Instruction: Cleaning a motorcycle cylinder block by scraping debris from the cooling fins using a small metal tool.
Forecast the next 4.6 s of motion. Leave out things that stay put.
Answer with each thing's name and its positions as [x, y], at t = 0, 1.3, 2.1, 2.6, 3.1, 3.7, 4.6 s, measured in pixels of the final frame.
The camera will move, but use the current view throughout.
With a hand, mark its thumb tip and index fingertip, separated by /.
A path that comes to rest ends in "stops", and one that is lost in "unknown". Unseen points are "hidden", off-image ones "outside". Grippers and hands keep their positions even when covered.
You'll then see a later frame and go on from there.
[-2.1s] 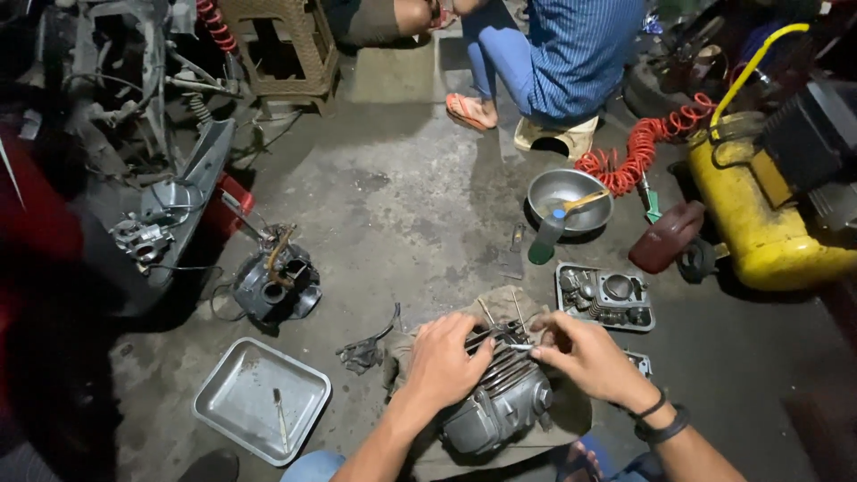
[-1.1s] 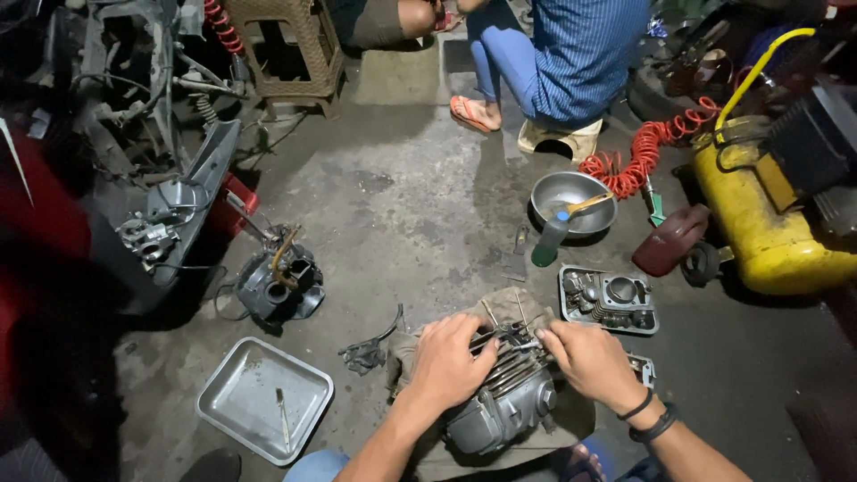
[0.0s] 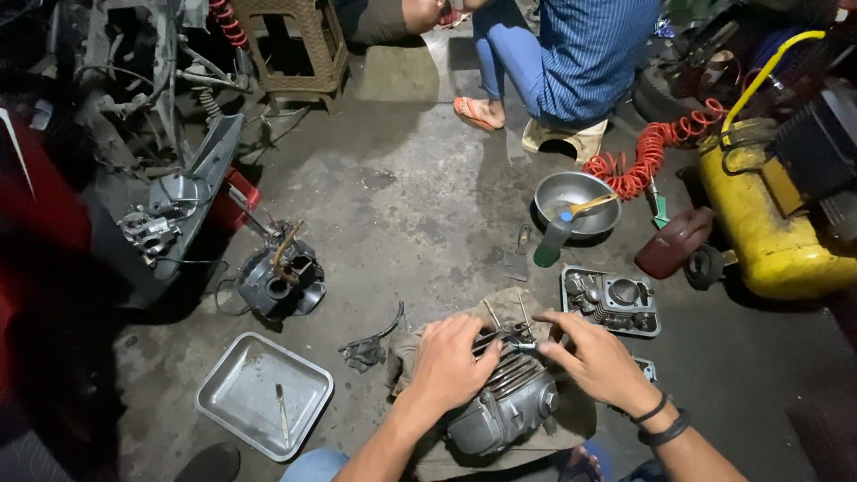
right hand: [543, 348]/[540, 319] [543, 339]/[557, 344] [533, 348]/[554, 359] [538, 345]/[546, 339] [541, 358]/[539, 331] [539, 354]/[539, 331] [541, 362]/[543, 346]

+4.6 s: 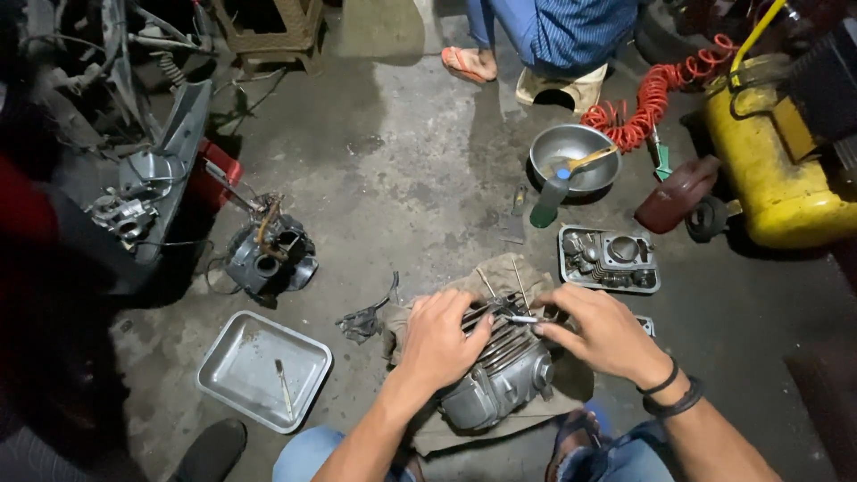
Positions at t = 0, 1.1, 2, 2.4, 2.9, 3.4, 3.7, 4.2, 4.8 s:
finned metal cylinder head: [493, 367] [495, 366] [507, 360] [479, 355] [475, 421] [473, 420] [471, 420] [469, 412] [466, 409]
small metal scraping tool: [522, 319] [593, 299] [611, 265] [620, 281] [601, 315] [608, 334] [604, 338] [573, 355] [530, 391]
left hand: [491, 321]/[480, 304] [485, 318]/[477, 304] [539, 331]/[492, 290] [507, 348]/[460, 278] [486, 471]/[471, 370] [483, 480]/[468, 378] [483, 481]/[466, 379] [479, 463]/[454, 361] [476, 459]/[449, 358]
right hand: [540, 329]/[543, 312] [629, 291]/[617, 333] [641, 283]/[640, 280] [653, 296]/[647, 291] [631, 329]/[630, 320] [632, 339]/[632, 323] [630, 344]/[625, 329] [599, 363]/[594, 343] [553, 404]/[548, 379]

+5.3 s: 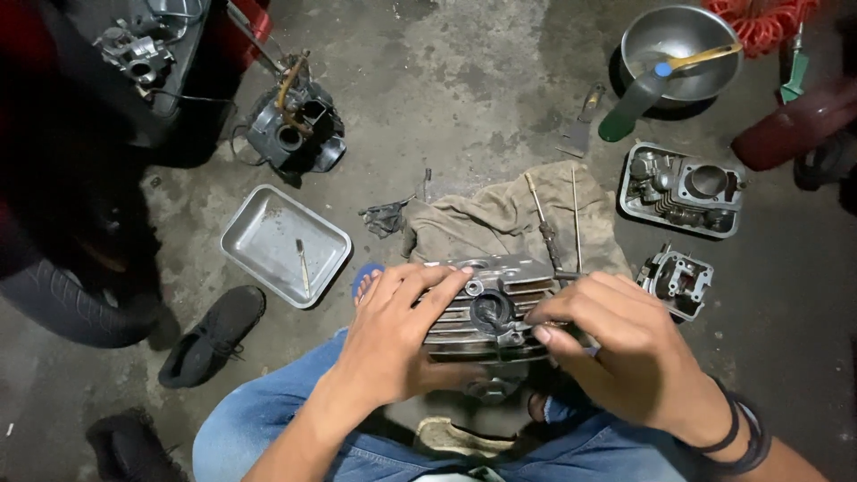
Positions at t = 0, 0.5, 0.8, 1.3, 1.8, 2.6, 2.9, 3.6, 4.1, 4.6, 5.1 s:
finned metal cylinder head: [479, 323] [482, 326] [480, 324] [482, 324] [479, 324] [479, 319] [481, 318] [479, 315] [481, 313] [485, 304] [489, 303]
small metal scraping tool: [522, 325] [506, 312] [508, 308] [509, 309] [511, 307] [513, 300] [513, 309] [507, 309] [516, 295] [518, 278] [530, 265]
left hand: [481, 376]/[469, 271] [480, 378]/[473, 274] [479, 375]/[470, 273] [478, 374]/[471, 271] [477, 373]/[468, 270] [481, 368]/[469, 265] [478, 365]/[471, 260] [486, 359]/[468, 258] [490, 347]/[475, 242] [500, 330]/[473, 231] [505, 335]/[487, 231]
right hand: [539, 337]/[540, 324] [524, 312]/[526, 299] [526, 307]/[532, 296] [529, 306]/[534, 298] [535, 299]/[537, 297] [537, 288]/[542, 283] [549, 309]/[536, 296] [532, 308]/[524, 292] [556, 296]/[546, 281] [556, 283]/[559, 278] [550, 276]/[564, 271]

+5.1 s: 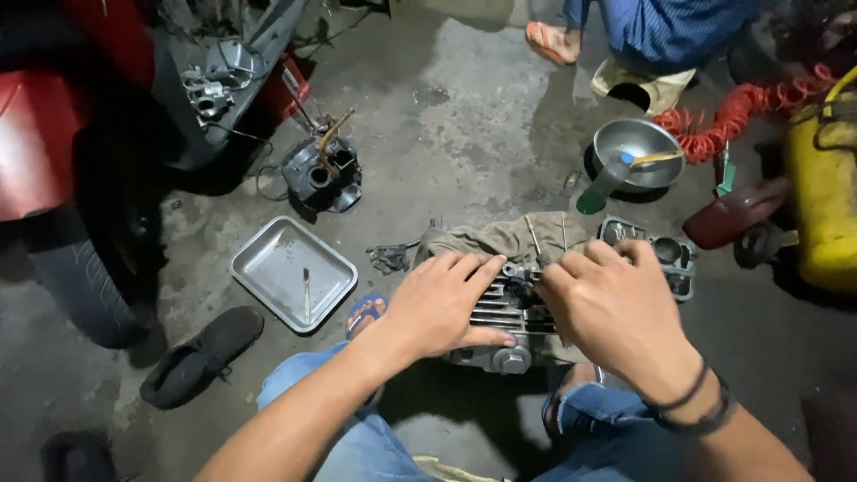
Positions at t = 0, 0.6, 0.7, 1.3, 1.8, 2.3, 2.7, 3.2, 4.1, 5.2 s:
finned metal cylinder head: [498, 312] [513, 310] [521, 319] [518, 327] [498, 330] [493, 321] stops
small metal scraping tool: [534, 278] [551, 282] [554, 283] [563, 302] [527, 320] [519, 316] [523, 311] [525, 312] [516, 298] [522, 297]
left hand: [511, 339]/[499, 253] [531, 338]/[521, 252] [537, 348]/[532, 263] [526, 357]/[527, 275] [503, 365]/[494, 280] [502, 348]/[487, 266] [503, 352]/[495, 267] [501, 347]/[494, 262] stops
right hand: [550, 287]/[561, 283] [550, 282]/[564, 283] [568, 286]/[587, 286] [576, 310]/[578, 300] [541, 327]/[532, 312] [539, 328]/[530, 315] [531, 309]/[534, 304] [538, 310]/[539, 306] [528, 306]/[527, 305] [532, 297]/[534, 297]

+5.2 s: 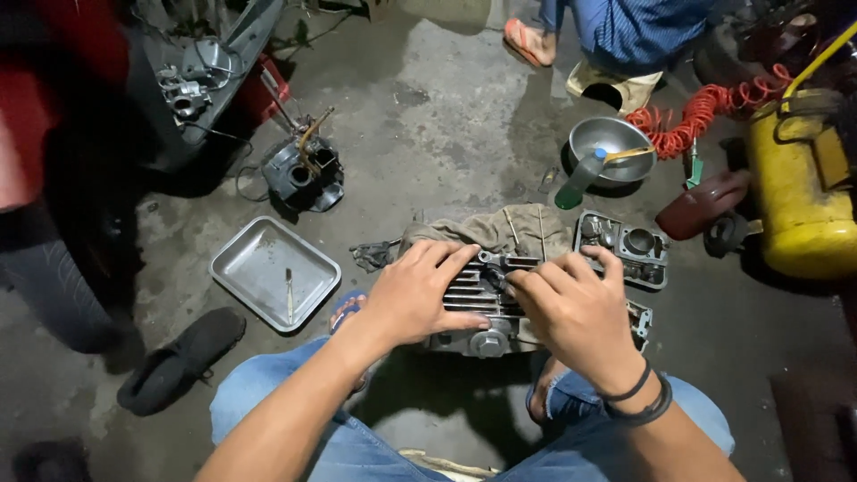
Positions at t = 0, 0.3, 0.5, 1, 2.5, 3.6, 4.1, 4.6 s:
small metal scraping tool: [503, 278] [506, 278] [503, 277] [502, 285] [514, 275] stops
right hand: [513, 278]/[516, 278] [515, 279]/[517, 276] [511, 277]/[515, 275] [508, 283]/[514, 279] [529, 281]/[526, 270] [536, 277]/[530, 266] [536, 276]/[535, 263] [536, 280]/[530, 268]

